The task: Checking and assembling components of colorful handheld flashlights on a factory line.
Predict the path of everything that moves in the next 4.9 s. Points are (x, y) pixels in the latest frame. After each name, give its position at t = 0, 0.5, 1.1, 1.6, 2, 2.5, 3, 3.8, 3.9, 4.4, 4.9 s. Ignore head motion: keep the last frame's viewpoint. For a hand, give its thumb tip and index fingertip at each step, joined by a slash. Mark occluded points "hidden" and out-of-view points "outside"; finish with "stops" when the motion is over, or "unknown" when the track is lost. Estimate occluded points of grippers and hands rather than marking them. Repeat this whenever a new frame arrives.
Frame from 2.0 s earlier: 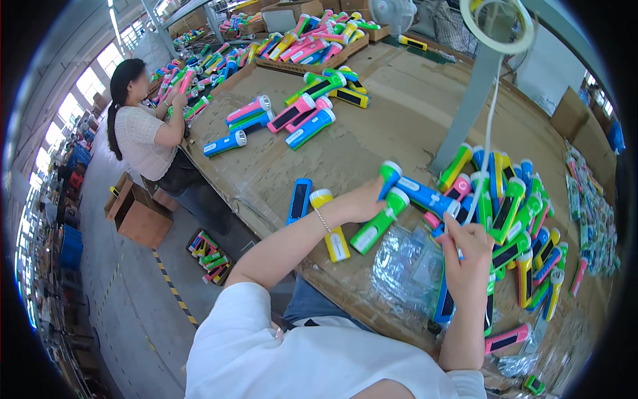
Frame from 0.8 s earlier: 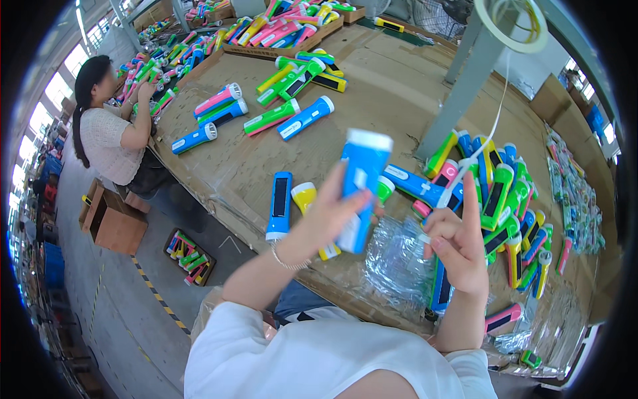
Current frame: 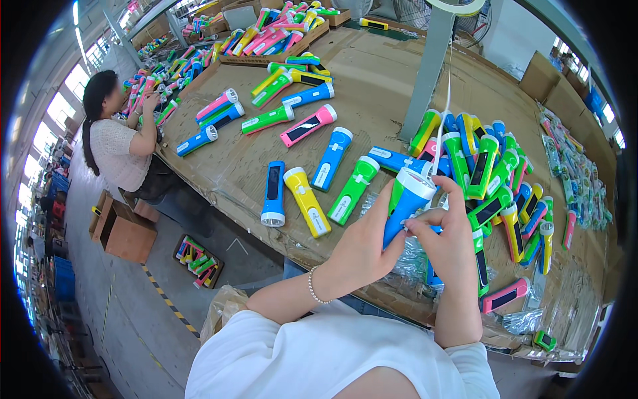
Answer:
blue and green flashlight: (406, 206) (410, 208) (411, 209) (345, 180) (343, 174) stops
blue and pink flashlight: (309, 126) (309, 126) (309, 126) (309, 126) (307, 120) (350, 160) (389, 192) (391, 225) (394, 214) (348, 160) (333, 157)
white tape strip: (446, 112) (448, 122) (445, 124) (413, 124) (418, 109) (426, 97) (432, 99) (447, 121) (453, 123) (448, 109) (442, 89)
left hand: (405, 235)/(390, 180) (410, 236)/(394, 187) (414, 235)/(402, 197) (360, 174)/(353, 166) (333, 128)/(318, 103) (340, 159)/(353, 146) (385, 224)/(378, 179) (397, 234)/(393, 212) (401, 236)/(389, 203) (360, 174)/(349, 145) (312, 128)/(309, 116)
right hand: (409, 225)/(427, 186) (409, 229)/(413, 218) (422, 223)/(420, 222) (434, 217)/(451, 173) (436, 209)/(433, 200) (407, 182)/(415, 162) (399, 205)/(413, 197) (407, 241)/(411, 239) (409, 235)/(411, 236) (414, 191)/(414, 180) (382, 183)/(378, 147)

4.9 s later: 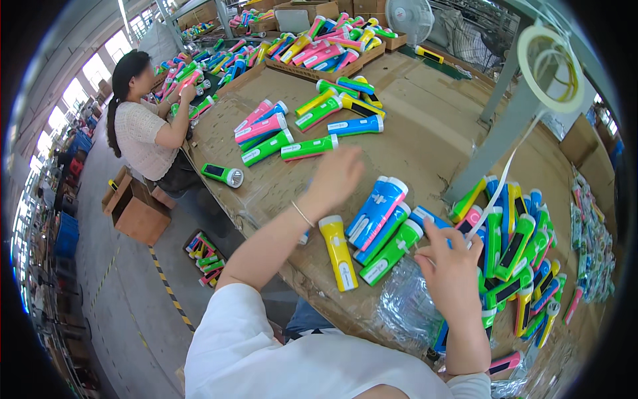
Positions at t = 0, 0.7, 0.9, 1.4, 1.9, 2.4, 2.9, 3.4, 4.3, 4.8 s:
green and pink flashlight: (309, 148) (305, 173) (348, 242) (420, 284) (424, 297) (427, 323) (424, 258) (413, 270) stops
blue and green flashlight: (356, 126) (356, 126) (356, 126) (356, 126) (356, 126) (356, 126) (356, 126) (358, 125) (429, 281) (431, 300)
white tape strip: (505, 175) (489, 186) (497, 194) (505, 189) (507, 194) (505, 192) (481, 199) (510, 188) (498, 186) (500, 202)
left hand: (357, 170)/(356, 154) (304, 177)/(310, 169) (355, 245)/(362, 215) (414, 303)/(412, 257) (419, 307)/(412, 267) (421, 330)/(423, 295) (413, 263)/(419, 230) (349, 130)/(344, 117) (419, 303)/(418, 255) (420, 318)/(413, 280)
right hand: (421, 257)/(428, 222) (368, 283)/(354, 261) (406, 277)/(431, 216) (427, 297)/(453, 245) (418, 303)/(428, 286) (432, 286)/(433, 280) (454, 283)/(465, 262) (455, 281)/(461, 263) (430, 298)/(443, 287) (427, 310)/(445, 301)

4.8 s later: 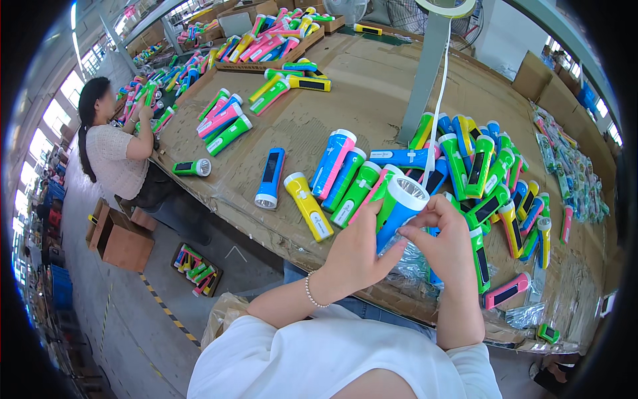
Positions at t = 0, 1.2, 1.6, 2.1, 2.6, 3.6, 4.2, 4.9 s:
blue and green flashlight: (401, 211) (330, 141) (345, 146) stops
green and pink flashlight: (269, 96) (269, 96) (271, 92) (287, 101) (382, 188) (385, 210) (337, 137) (335, 143)
blue and yellow flashlight: (309, 84) (309, 84) (309, 84) (309, 84) (309, 84) (309, 84) (309, 84) (298, 92)
white tape strip: (438, 110) (454, 110) (459, 96) (449, 91) (431, 95) (459, 109) (468, 99) (490, 99)
left hand: (398, 239)/(379, 202) (340, 154)/(327, 138) (271, 99)/(265, 98) (289, 103)/(284, 105) (389, 216)/(377, 171) (391, 217)/(387, 190) (337, 153)/(333, 136) (304, 91)/(297, 89)
right hand: (403, 230)/(418, 217) (410, 199)/(412, 178) (413, 180)/(411, 170) (420, 180)/(419, 171) (402, 211)/(408, 184) (402, 224)/(404, 220) (419, 194)/(416, 176) (425, 185)/(421, 176)

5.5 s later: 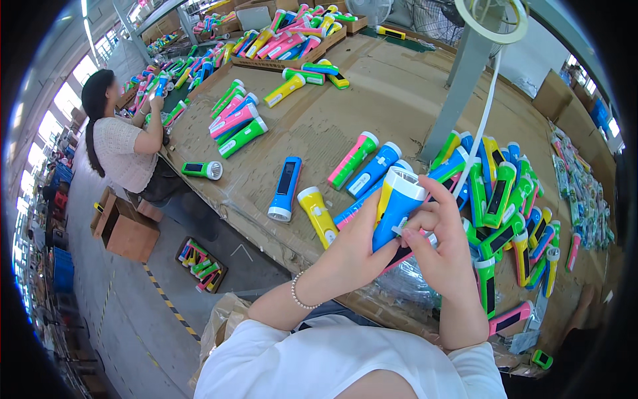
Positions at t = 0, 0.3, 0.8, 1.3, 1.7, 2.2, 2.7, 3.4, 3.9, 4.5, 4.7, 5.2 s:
blue and yellow flashlight: (396, 209) (409, 233) (410, 255) (379, 188) (351, 149) (344, 154) stops
green and blue flashlight: (242, 138) (242, 138) (242, 138) (242, 138) (242, 138) (260, 146) (416, 200) (441, 223) (434, 225) (312, 150) (330, 154) (318, 161)
white tape strip: (484, 120) (490, 129) (503, 139) (506, 125) (483, 131) (484, 131) (491, 111) (516, 140) (509, 137) (503, 125) (515, 126) (529, 141)
left hand: (398, 243)/(394, 187) (404, 259)/(401, 203) (410, 261)/(407, 214) (376, 214)/(366, 178) (351, 157)/(347, 149) (258, 157)/(248, 146) (421, 222)/(411, 183) (441, 247)/(423, 203) (440, 237)/(428, 205) (325, 156)/(311, 137) (338, 162)/(333, 151) (339, 74)/(333, 70)
right hand: (407, 237)/(420, 179) (414, 251)/(434, 196) (420, 265)/(424, 261) (434, 209)/(431, 202) (416, 198)/(410, 190) (414, 203)/(410, 197) (435, 223)/(444, 197) (448, 233)/(467, 216) (447, 242)/(452, 242) (455, 209)/(460, 171) (459, 207)/(460, 189) (449, 204)/(449, 201)

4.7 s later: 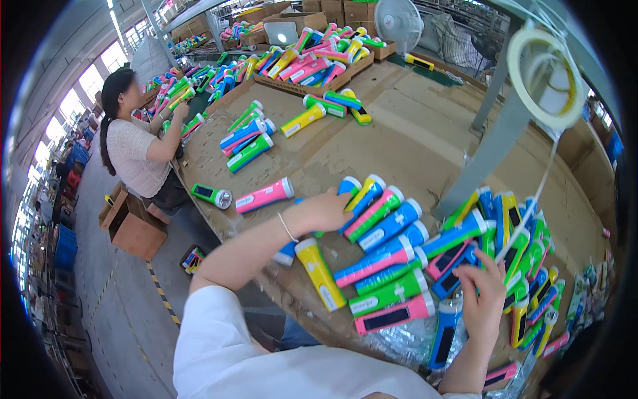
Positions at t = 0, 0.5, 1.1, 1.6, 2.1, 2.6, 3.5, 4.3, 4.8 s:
green and blue flashlight: (341, 198) (324, 209) stops
green and blue flashlight: (343, 100) (343, 101) (345, 149) (330, 156) (345, 300) (404, 325) (388, 331) (362, 246) (362, 246)
green and yellow flashlight: (357, 109) (357, 112) (366, 157) (361, 161) (361, 161) (361, 161) (361, 161) (361, 137) (403, 290)
white tape strip: (536, 199) (548, 214) (539, 199) (524, 212) (503, 229) (478, 222) (488, 211) (497, 191) (469, 204)
left hand: (348, 207)/(344, 193) (361, 105)/(355, 99) (354, 175)/(353, 172) (332, 166)/(320, 156) (351, 298)/(352, 254) (396, 341)/(396, 292) (380, 324)/(382, 297) (362, 149)/(355, 143) (391, 319)/(399, 266)
right hand: (462, 279)/(466, 262) (453, 271)/(453, 268) (461, 305)/(462, 301) (405, 350)/(408, 344) (387, 335)/(385, 317) (406, 333)/(426, 322) (428, 300)/(429, 293) (449, 304)/(449, 302) (412, 312)/(427, 286)

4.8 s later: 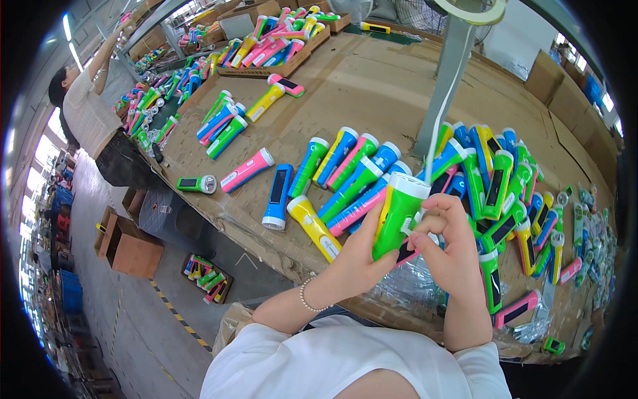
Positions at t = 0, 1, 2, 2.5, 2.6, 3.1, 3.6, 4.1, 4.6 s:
green and yellow flashlight: (398, 215) (396, 247) (341, 177) stops
blue and green flashlight: (196, 184) (196, 184) (196, 184) (202, 168) (209, 169) (377, 246) (400, 255) (393, 266) (320, 163)
white tape strip: (439, 120) (462, 138) (404, 138) (380, 139) (402, 139) (414, 133) (439, 125) (446, 137) (455, 119)
left hand: (394, 254)/(388, 198) (401, 258)/(393, 224) (291, 168)/(290, 148) (209, 181)/(207, 163) (208, 155)/(213, 153) (371, 233)/(383, 212) (400, 258)/(399, 223) (404, 269)/(400, 230) (329, 168)/(318, 153)
right hand: (413, 240)/(420, 207) (413, 266)/(418, 264) (334, 262)/(336, 256) (342, 240)/(330, 224) (372, 227)/(364, 215) (405, 250)/(408, 204) (411, 260)/(427, 242) (410, 272)/(414, 268) (418, 241)/(415, 225)

